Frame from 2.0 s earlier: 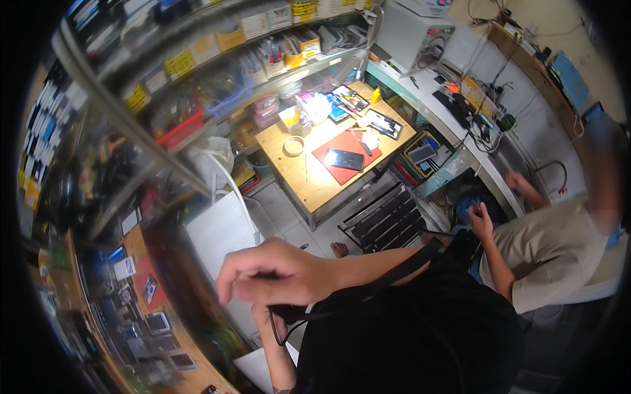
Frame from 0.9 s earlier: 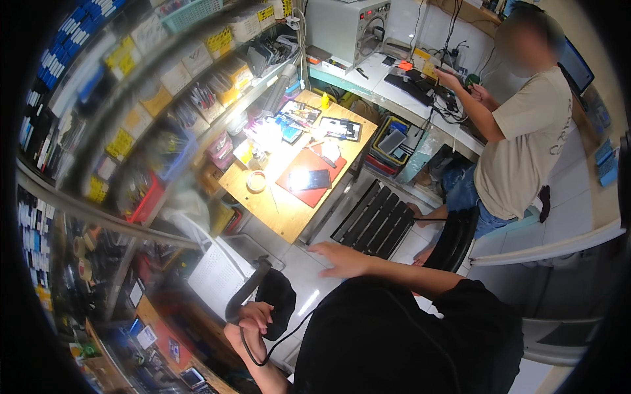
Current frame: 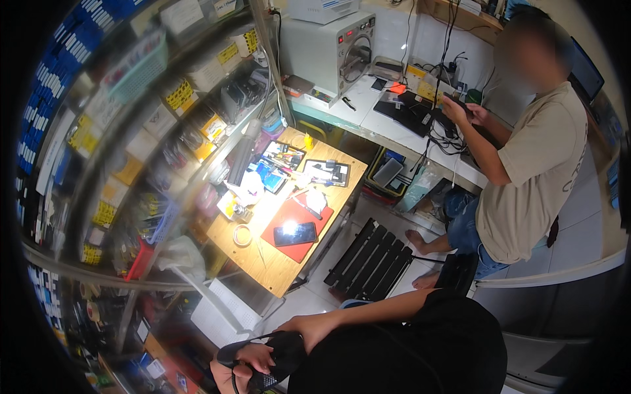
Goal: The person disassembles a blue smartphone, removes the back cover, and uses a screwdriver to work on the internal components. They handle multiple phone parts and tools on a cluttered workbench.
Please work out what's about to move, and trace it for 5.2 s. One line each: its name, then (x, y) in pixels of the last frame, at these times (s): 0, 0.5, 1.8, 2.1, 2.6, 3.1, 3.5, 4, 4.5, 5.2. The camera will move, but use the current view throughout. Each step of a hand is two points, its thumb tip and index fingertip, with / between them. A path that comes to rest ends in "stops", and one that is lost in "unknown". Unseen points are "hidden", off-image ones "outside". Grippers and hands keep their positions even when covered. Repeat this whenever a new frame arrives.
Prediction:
black waist bag with strap: (279, 359) (280, 367) (260, 371) (257, 371) (261, 379) (269, 381) (281, 386) (286, 385) (287, 382) (280, 381)
left hand: (241, 367)/(265, 369) (181, 352)/(213, 339) (303, 348)/(318, 342) (311, 363)/(329, 354) (307, 365)/(326, 353) (319, 365)/(336, 349) (333, 366)/(350, 348) (336, 362)/(350, 343) (338, 353)/(351, 332) (336, 350)/(349, 329)
right hand: (310, 360)/(271, 342) (307, 363)/(272, 350) (295, 354)/(279, 342) (297, 353)/(282, 340) (297, 353)/(283, 342) (305, 355)/(290, 346) (311, 358)/(298, 351) (305, 362)/(293, 356) (308, 352)/(297, 347) (307, 304)/(299, 304)

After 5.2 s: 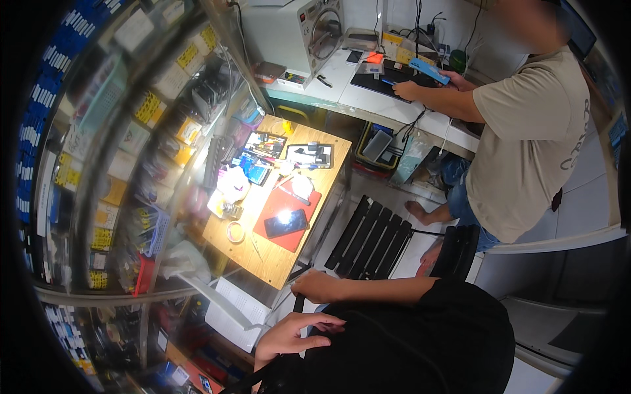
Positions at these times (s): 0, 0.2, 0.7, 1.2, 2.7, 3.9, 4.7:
blue smartphone: (429, 71) (429, 71) (429, 71) (371, 193) (209, 354) outside outside
black waist bag with strap: (284, 375) (284, 372) (284, 373) (284, 377) outside outside outside
left hand: (331, 342)/(343, 321) (328, 329)/(334, 314) (312, 301)/(295, 276) (316, 295)/(296, 268) (208, 382)/(205, 371) outside outside
right hand: (305, 294)/(298, 295) (307, 284)/(299, 283) (300, 257)/(302, 251) (357, 238)/(341, 219) (191, 364)/(193, 362) outside outside

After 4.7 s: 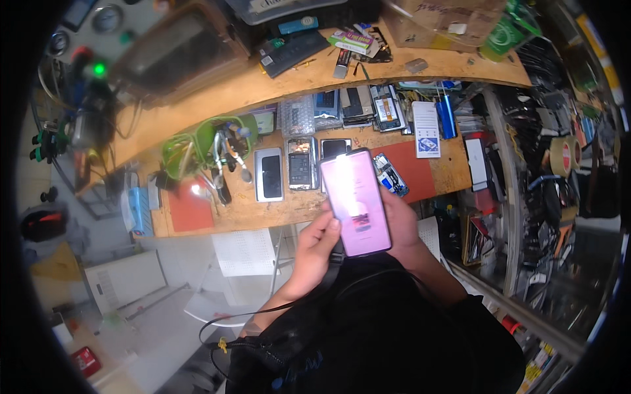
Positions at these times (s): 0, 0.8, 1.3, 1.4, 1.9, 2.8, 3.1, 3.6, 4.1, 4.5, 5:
blue smartphone: (356, 203) (452, 181) (480, 206) (480, 207) (446, 312) (441, 271) (439, 260) (446, 186) (440, 175) (430, 179) (399, 187)
black waist bag with strap: (280, 343) (376, 297) (379, 301) (379, 298) (377, 287) (388, 269) (377, 285) (381, 264) (398, 245) (421, 243) (416, 240)
left hand: (338, 221)/(353, 215) (433, 262)/(432, 260) (429, 243)/(425, 242) (427, 239)/(423, 239) (425, 244)/(422, 243) (416, 230)/(420, 226) (419, 239)/(425, 237) (388, 229)/(398, 241) (435, 227)/(421, 231) (437, 230)/(435, 217) (394, 198)/(396, 195)
right hand: (375, 183)/(336, 183) (476, 178)/(444, 170) (490, 185)/(473, 176) (494, 183)/(478, 173) (408, 173)/(410, 114) unknown

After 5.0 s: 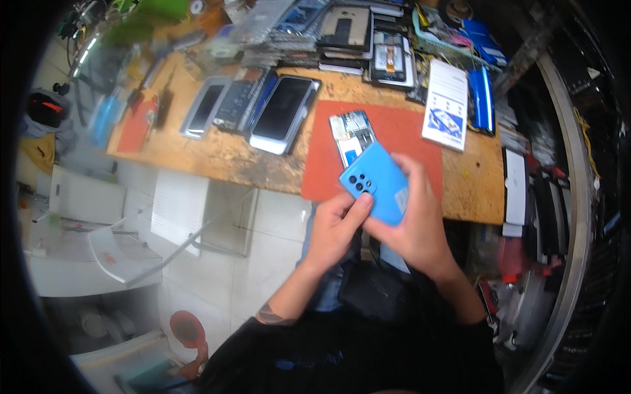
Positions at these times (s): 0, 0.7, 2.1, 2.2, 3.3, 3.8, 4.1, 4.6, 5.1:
blue smartphone: (378, 184) (319, 180) (329, 157) (335, 157) (346, 163) (360, 165) (338, 161) (339, 165) (339, 171)
bare phone frame with blue patch: (354, 141) (359, 149) (359, 110) stops
left hand: (359, 195)/(369, 197) (304, 175)/(315, 172) (293, 142)/(289, 124) (301, 139)/(296, 124) (331, 150)/(329, 144) (343, 157)/(341, 149) (324, 153)/(310, 138) (324, 161)/(297, 127) (321, 171)/(305, 149)
right hand: (366, 215)/(396, 157) (366, 199)/(377, 141) (498, 207)/(502, 201) (466, 194)/(469, 186) (389, 165)/(393, 158) (370, 175)/(373, 173) (432, 81)/(428, 73) (429, 88)/(422, 77) (432, 92)/(426, 86)

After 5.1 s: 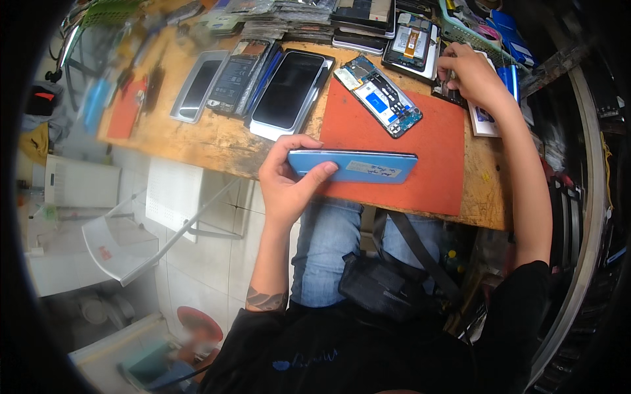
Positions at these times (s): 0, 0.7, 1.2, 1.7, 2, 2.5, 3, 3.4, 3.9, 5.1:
thin metal pry tool: hidden (411, 123) (419, 158) (418, 159) (421, 165) stops
left hand: (333, 165)/(314, 139) (336, 163)/(318, 143) (332, 167)/(311, 148) (331, 166)/(307, 150) (331, 168)/(307, 151) (332, 169)/(308, 152) (346, 169)/(342, 142) (378, 176)/(405, 149) (393, 198)/(406, 156) (379, 207)/(396, 152)
right hand: (454, 81)/(449, 75) (440, 133)/(426, 119) (439, 171)/(425, 156) (441, 175)/(430, 164) (438, 174)/(435, 170) (422, 178)/(419, 168) (435, 177)/(432, 170) (429, 176)/(425, 167) (417, 175)/(418, 168) (408, 168)/(409, 158)

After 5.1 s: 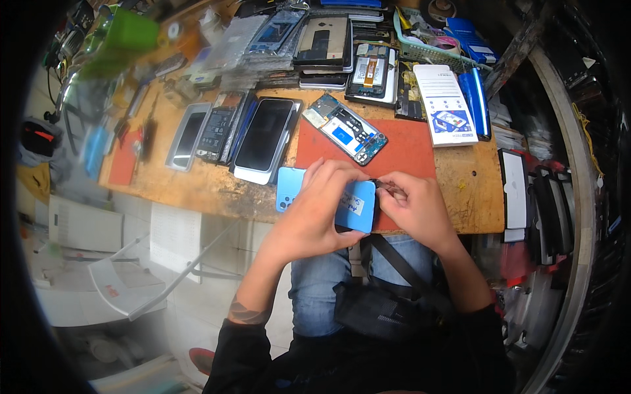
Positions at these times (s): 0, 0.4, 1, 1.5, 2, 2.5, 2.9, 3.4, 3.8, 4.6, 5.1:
blue smartphone: (327, 199) (343, 203) (363, 202) (372, 204) (381, 196) (407, 188) (426, 165) (349, 186) (356, 188) (379, 201) (379, 196)
blue phone back cover with gray inside: (325, 198) (320, 205) (264, 192) (269, 180) (273, 170) (251, 146) (344, 111) stops
thin metal pry tool: (390, 188) (387, 187) (427, 187) (429, 190) (439, 193) (436, 185) (433, 179) (430, 171) (423, 162) (429, 166) (429, 166)
left hand: (358, 232)/(363, 179) (350, 243)/(348, 173) (230, 238)/(245, 140) (264, 181)/(268, 175) (278, 173)/(285, 168) (247, 149)/(247, 140) (307, 91)/(281, 66) (343, 216)/(335, 185) (342, 226)/(336, 188) (347, 192)/(361, 179) (349, 191)/(361, 178)
right hand: (381, 191)/(382, 182) (378, 193)/(380, 189) (416, 191)/(417, 194) (425, 196)/(424, 198) (427, 196)/(426, 195) (456, 195)/(450, 190) (442, 206)/(440, 185) (407, 187)/(421, 159) (445, 187)/(449, 173) (464, 193)/(466, 186) (469, 195)/(469, 188)

